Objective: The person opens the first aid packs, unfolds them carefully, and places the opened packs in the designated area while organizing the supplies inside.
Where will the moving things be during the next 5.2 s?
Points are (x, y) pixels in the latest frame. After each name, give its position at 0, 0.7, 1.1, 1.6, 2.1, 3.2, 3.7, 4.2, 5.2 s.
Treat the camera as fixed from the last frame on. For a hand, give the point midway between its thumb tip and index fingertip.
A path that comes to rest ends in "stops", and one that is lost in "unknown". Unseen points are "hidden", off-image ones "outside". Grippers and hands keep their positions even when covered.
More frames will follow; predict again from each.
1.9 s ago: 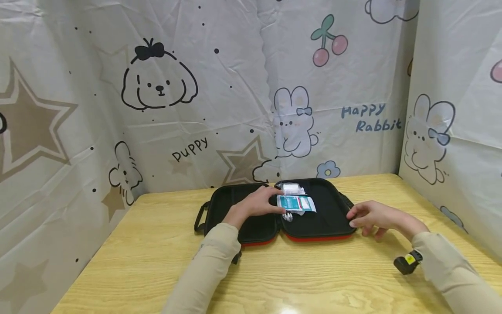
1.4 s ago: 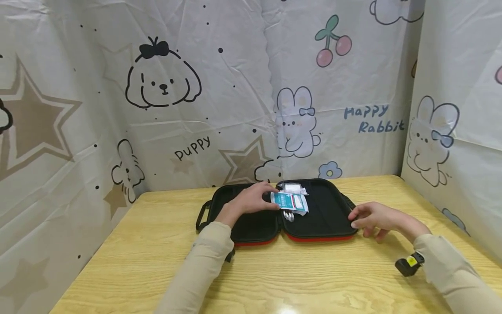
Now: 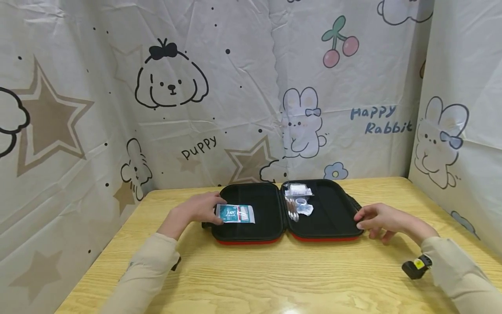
teal and white packet: (236, 214) (217, 219) (221, 219) (246, 222) (255, 225) (259, 227) stops
clear pack of cotton swabs: (292, 208) (292, 208) (292, 208) (292, 208) (292, 208) (292, 208) (292, 208) (293, 207) (276, 196)
left hand: (226, 212) (206, 217) (213, 216) (233, 220) (241, 216) (273, 197) (287, 196) (287, 201) (273, 194)

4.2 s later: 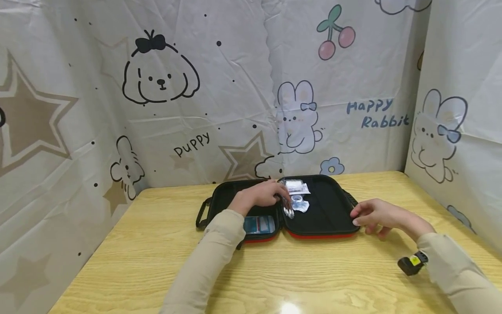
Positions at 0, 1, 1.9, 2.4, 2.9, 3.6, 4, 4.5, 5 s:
clear pack of cotton swabs: (287, 207) (271, 198) (223, 197) (216, 206) (219, 210) (220, 212) (226, 210) (238, 210) (235, 212)
left hand: (283, 198) (268, 191) (222, 193) (215, 200) (219, 208) (218, 212) (226, 209) (236, 211) (223, 211)

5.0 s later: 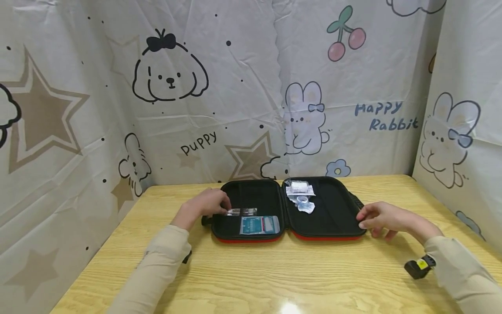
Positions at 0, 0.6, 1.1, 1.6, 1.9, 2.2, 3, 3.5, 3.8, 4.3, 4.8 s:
clear pack of cotton swabs: (241, 212) (244, 209) (245, 209) (245, 209) (255, 210) (256, 210) (261, 205) stops
left hand: (229, 210) (234, 208) (236, 207) (237, 206) (244, 205) (246, 202) (245, 197) (254, 188) (273, 184) (290, 182) (296, 179)

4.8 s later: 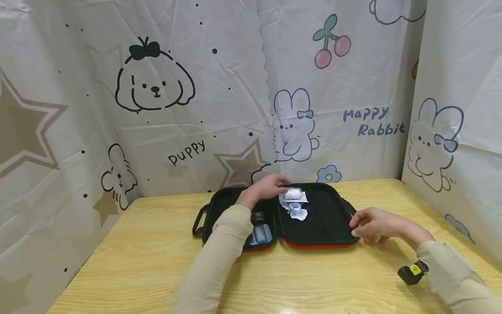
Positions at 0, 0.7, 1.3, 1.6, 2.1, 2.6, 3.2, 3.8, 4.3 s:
wrapped white gauze roll: (292, 193) (290, 190) (259, 185) (240, 187) (221, 196) (219, 202) (229, 207) (239, 207) (239, 206)
left hand: (287, 186) (285, 188) (255, 182) (237, 185) (219, 193) (218, 200) (227, 203) (234, 204) (233, 198)

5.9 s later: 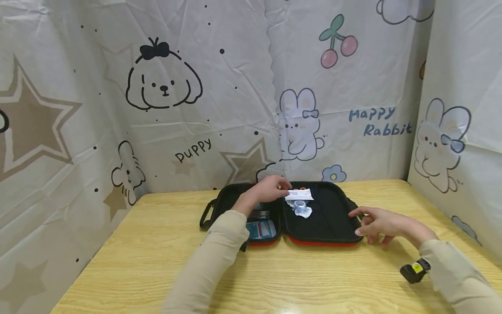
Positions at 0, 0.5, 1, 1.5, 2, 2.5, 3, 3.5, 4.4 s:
small tape roll: (300, 205) (300, 205) (302, 205) (302, 205) (302, 202) (274, 183) (240, 187) (228, 194) (242, 196)
left hand: (288, 190) (301, 200) (300, 206) (300, 207) (298, 200) (269, 184) (238, 186) (227, 194) (236, 189)

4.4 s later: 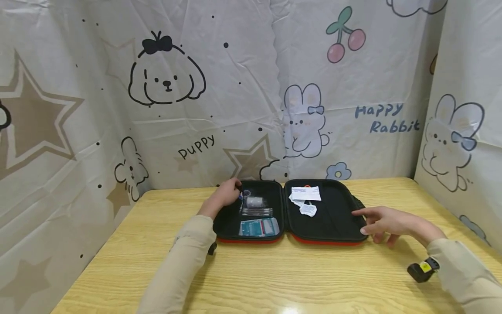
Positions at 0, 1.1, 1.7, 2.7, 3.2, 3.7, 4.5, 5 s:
flat white printed packet: (306, 193) (306, 193) (306, 193) (306, 193) (306, 193) (306, 193) (292, 193) (295, 191)
left hand: (240, 186) (247, 181) (269, 194) (281, 206) stops
right hand: (352, 220) (353, 219) (352, 219) (345, 219) (326, 193) (309, 185) (305, 191) (306, 195)

